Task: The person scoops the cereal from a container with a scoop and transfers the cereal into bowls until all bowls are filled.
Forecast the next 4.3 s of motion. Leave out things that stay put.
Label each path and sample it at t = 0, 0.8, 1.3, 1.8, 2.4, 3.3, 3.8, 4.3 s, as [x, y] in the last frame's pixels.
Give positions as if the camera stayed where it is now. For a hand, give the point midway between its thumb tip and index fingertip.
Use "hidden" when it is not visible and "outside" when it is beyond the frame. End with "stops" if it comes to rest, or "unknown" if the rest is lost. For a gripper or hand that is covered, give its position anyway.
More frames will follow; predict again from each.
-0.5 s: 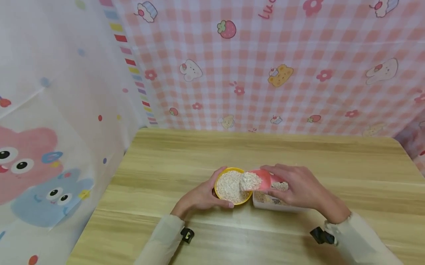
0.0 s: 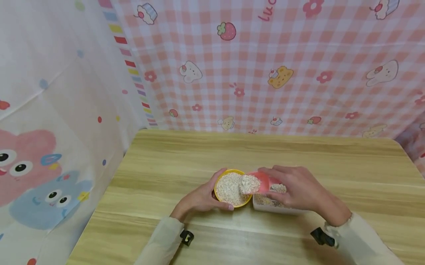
pink plastic scoop: [259, 183] [257, 182] [255, 182] [254, 182] [255, 180] [284, 181] [294, 186] [295, 193]
right hand: [257, 181] [253, 181] [252, 181] [252, 182] [257, 174] [282, 181] [293, 184] [292, 191]

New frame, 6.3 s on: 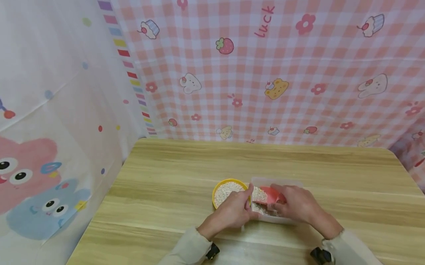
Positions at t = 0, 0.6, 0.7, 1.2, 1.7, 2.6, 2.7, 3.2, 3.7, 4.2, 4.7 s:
left hand: [254, 195] [253, 195] [253, 195] [253, 195] [253, 195] [253, 195] [253, 195] [253, 195] [246, 191] [231, 183] [222, 184]

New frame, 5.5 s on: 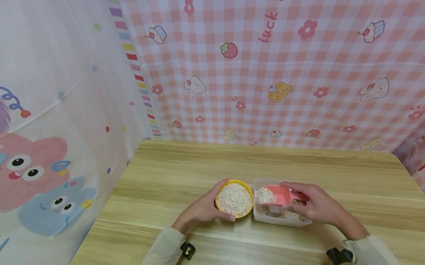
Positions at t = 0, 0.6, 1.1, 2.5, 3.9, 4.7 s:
pink plastic scoop: [278, 195] [273, 192] [261, 191] [245, 189] [259, 179] [273, 194]
right hand: [276, 193] [271, 190] [259, 188] [241, 185] [258, 180] [272, 192]

